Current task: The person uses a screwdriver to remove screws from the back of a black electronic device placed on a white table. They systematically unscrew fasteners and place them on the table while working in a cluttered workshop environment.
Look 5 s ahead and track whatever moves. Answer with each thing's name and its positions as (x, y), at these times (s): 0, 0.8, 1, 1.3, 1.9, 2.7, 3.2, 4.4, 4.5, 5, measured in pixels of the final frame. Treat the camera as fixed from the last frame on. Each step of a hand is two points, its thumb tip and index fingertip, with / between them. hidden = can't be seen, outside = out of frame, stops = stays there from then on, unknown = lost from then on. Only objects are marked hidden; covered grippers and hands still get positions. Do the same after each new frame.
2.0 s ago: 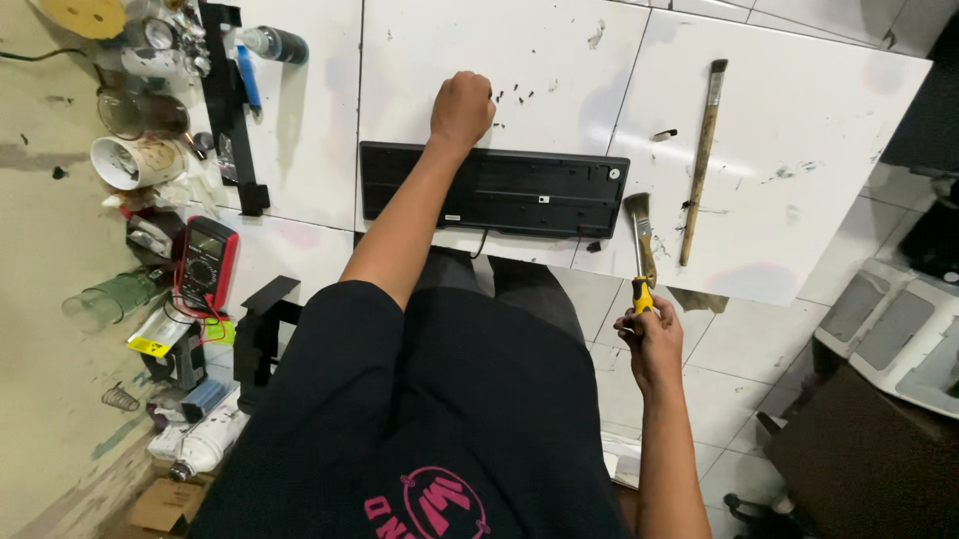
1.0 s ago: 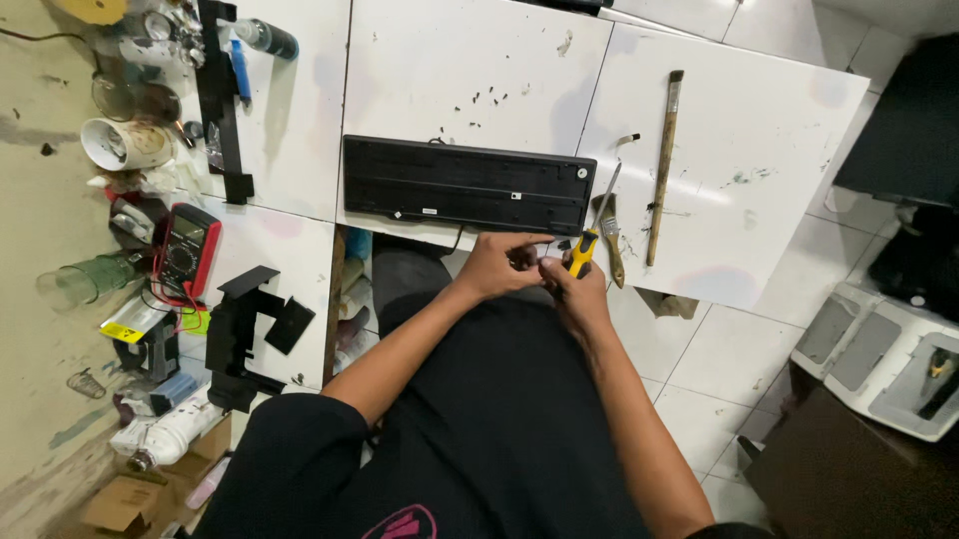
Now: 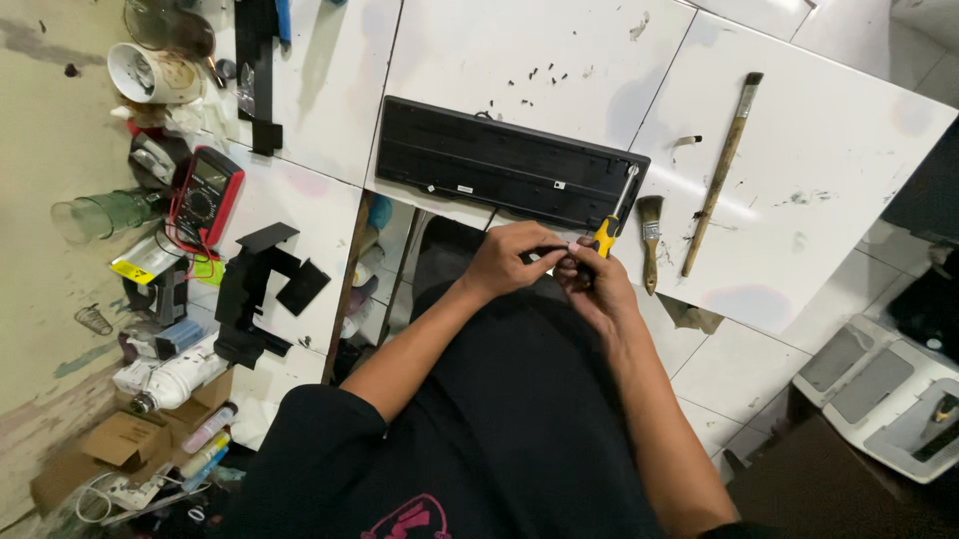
black keyboard: (509, 166) (509, 166) (509, 166) (509, 166) (509, 166) (509, 166) (505, 168) (500, 178) stops
yellow and black screwdriver: (607, 234) (662, 288) (658, 284) (626, 228) (627, 215) (630, 203) (619, 171) (592, 151) (587, 153) (596, 150)
small black screw: (566, 252) (584, 151) (584, 152) (584, 155) (585, 153) (587, 153) hidden hidden hidden hidden
left hand: (569, 252)/(570, 246) (584, 154)/(582, 148) (582, 153)/(581, 151) (581, 156)/(580, 154) (583, 157)/(582, 152) (584, 157)/(583, 155) (606, 178)/(606, 162) (582, 159)/(591, 170) (590, 161)/(588, 170) (598, 154)/(592, 161)
right hand: (567, 243)/(580, 240) (623, 287)/(637, 297) (621, 282)/(633, 293) (621, 243)/(634, 226) (623, 230)/(632, 202) (629, 219)/(636, 198) (628, 185)/(635, 207) (595, 140)/(628, 140) (603, 162)/(604, 147) (622, 160)/(608, 144)

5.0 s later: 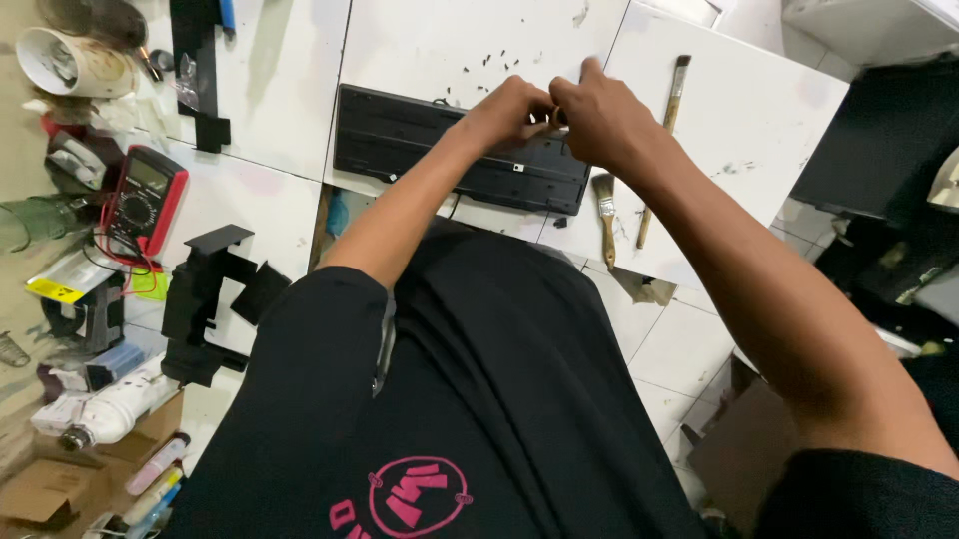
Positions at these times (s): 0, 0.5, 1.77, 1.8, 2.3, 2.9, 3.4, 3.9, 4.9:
yellow and black screwdriver: (556, 117) (546, 111) (558, 147) (558, 151) (538, 150) (557, 170) hidden hidden (550, 161)
left hand: (556, 125)/(551, 132) (556, 135)/(538, 132) (563, 166)/(566, 159) (563, 166)/(568, 159) (534, 148)/(532, 152) (560, 172)/(564, 168) (553, 157)/(557, 159) (549, 168)/(551, 170) (543, 164)/(542, 172)
right hand: (581, 125)/(567, 110) (560, 115)/(554, 96) (582, 172)/(580, 158) (581, 174)/(582, 164) (558, 162)/(556, 142) (570, 186)/(576, 184) (568, 171)/(569, 170) (583, 177)/(578, 186) (568, 171)/(555, 149)

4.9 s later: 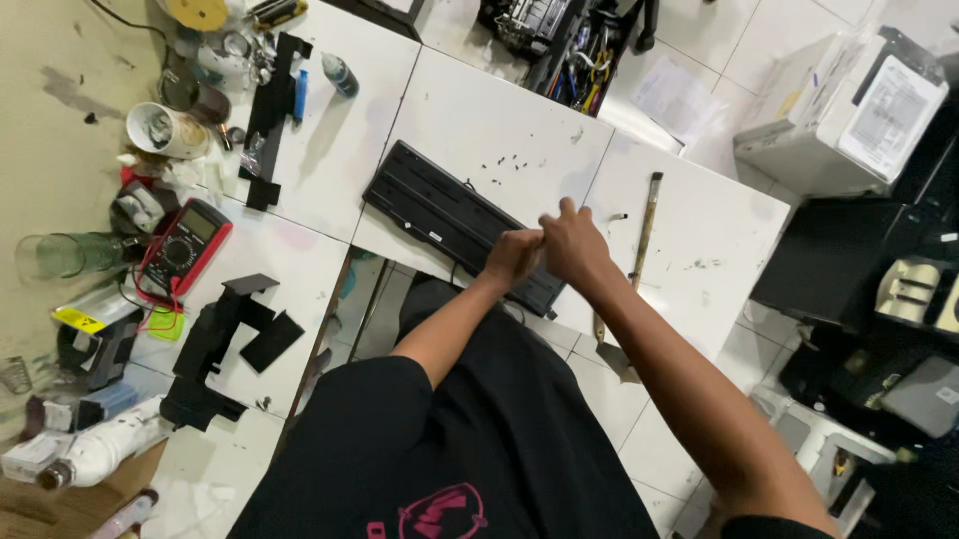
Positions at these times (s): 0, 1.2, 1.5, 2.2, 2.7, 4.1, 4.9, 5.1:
yellow and black screwdriver: (545, 240) (549, 248) (573, 259) (593, 289) (584, 311) (563, 272) (548, 276) (542, 286)
left hand: (538, 244)/(537, 250) (497, 280)/(522, 239) (490, 259)/(522, 232) (490, 270)/(534, 230) (494, 196)/(493, 178) (543, 286)/(556, 245) (519, 296)/(547, 257) (517, 309)/(538, 266)
right hand: (560, 248)/(549, 231) (549, 256)/(559, 266) (573, 263)/(583, 266) (598, 297)/(609, 291) (588, 319)/(595, 316) (539, 285)/(552, 279) (529, 298)/(541, 292) (520, 308)/(529, 301)

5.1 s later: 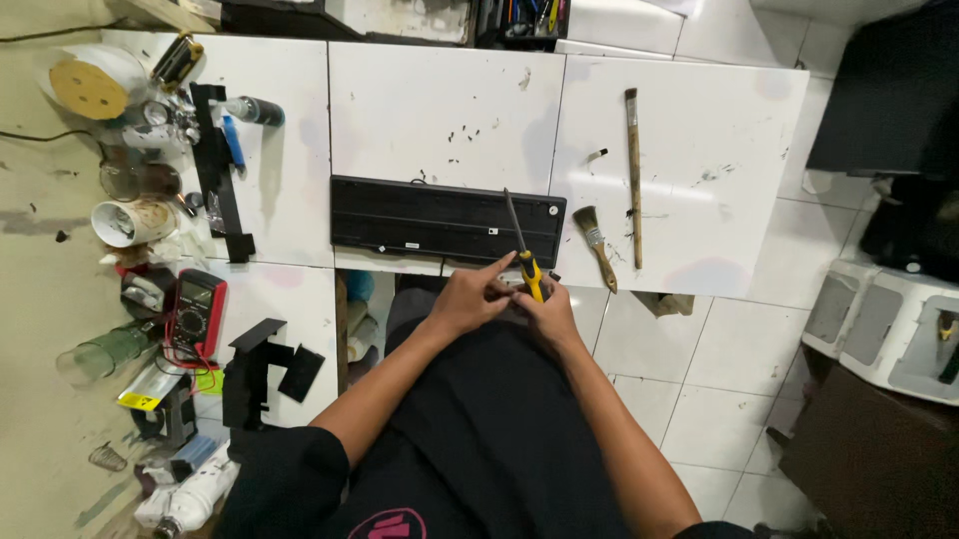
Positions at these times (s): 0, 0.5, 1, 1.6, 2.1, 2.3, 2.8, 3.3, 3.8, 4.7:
yellow and black screwdriver: (529, 266) (549, 268) (621, 307) (587, 286) (593, 270) (589, 270) (599, 263) (603, 258) (600, 264) (601, 271)
small black screw: hidden (518, 290) (559, 208) (555, 211) (555, 210) (556, 212) (558, 209) (560, 209) (559, 210) hidden
left hand: (506, 300)/(515, 251) (522, 295)/(516, 285) (558, 215)/(560, 208) (549, 212)/(551, 207) (553, 212)/(554, 209) (554, 215)/(554, 212) (552, 215)/(554, 207) (553, 216)/(555, 214) (553, 212)/(555, 209) (553, 225)/(552, 221)
right hand: (510, 297)/(520, 284) (516, 291)/(533, 282) (590, 309)/(597, 316) (573, 294)/(583, 295) (589, 279)/(596, 266) (584, 280)/(591, 264) (596, 275)/(603, 257) (598, 270)/(605, 251) (596, 277)/(601, 258) (596, 282)/(604, 261)

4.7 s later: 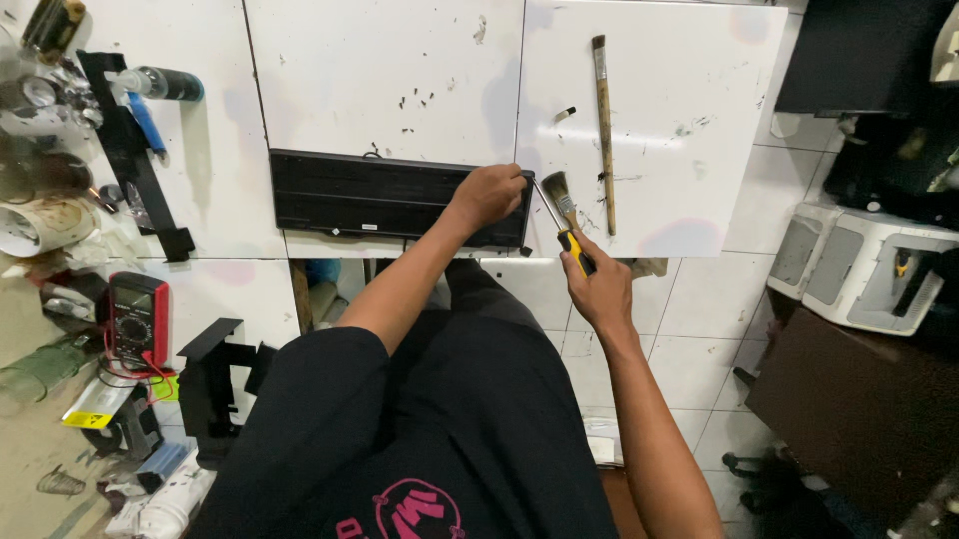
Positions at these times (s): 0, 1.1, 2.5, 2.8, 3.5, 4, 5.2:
black keyboard: (402, 198) (400, 198) (400, 199) (397, 202) (390, 204) (384, 203) (382, 199)
yellow and black screwdriver: (569, 243) (570, 241) (557, 221) (543, 212) (553, 189) (533, 211) (530, 218)
left hand: (516, 193)/(516, 189) (517, 189)/(517, 177) (513, 192)/(514, 182) (543, 219)/(545, 195) (549, 197)/(562, 187) (534, 214)/(547, 209) (503, 235)/(514, 201)
right hand: (564, 255)/(573, 232) (568, 254)/(574, 231) (555, 233)/(558, 228) (542, 243)/(563, 255) (541, 229)/(570, 183) (542, 204)/(569, 216) (539, 232)/(542, 210)

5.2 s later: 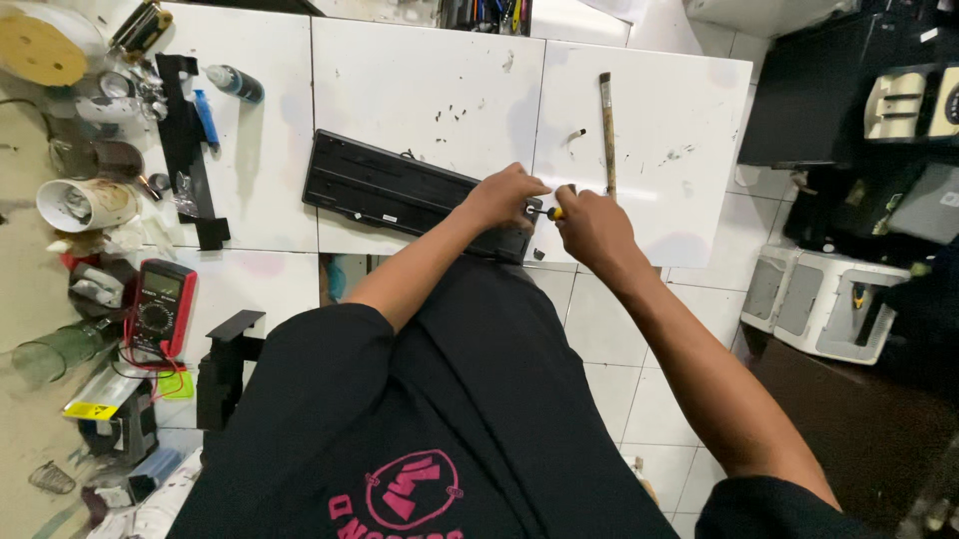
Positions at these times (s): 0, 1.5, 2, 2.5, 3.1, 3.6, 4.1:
yellow and black screwdriver: (556, 213) (548, 212) (557, 218) (552, 212) (529, 214) (557, 229) (555, 206)
left hand: (527, 233)/(538, 203) (544, 232)/(553, 216) (550, 237)/(550, 221) (549, 229)/(548, 222) (530, 227)/(540, 230) (556, 241)/(554, 232) (533, 223)/(554, 198)
right hand: (564, 225)/(567, 206) (555, 230)/(565, 216) (549, 224)/(570, 224) (553, 220)/(565, 217) (522, 226)/(532, 210) (568, 253)/(564, 231) (549, 209)/(558, 208)

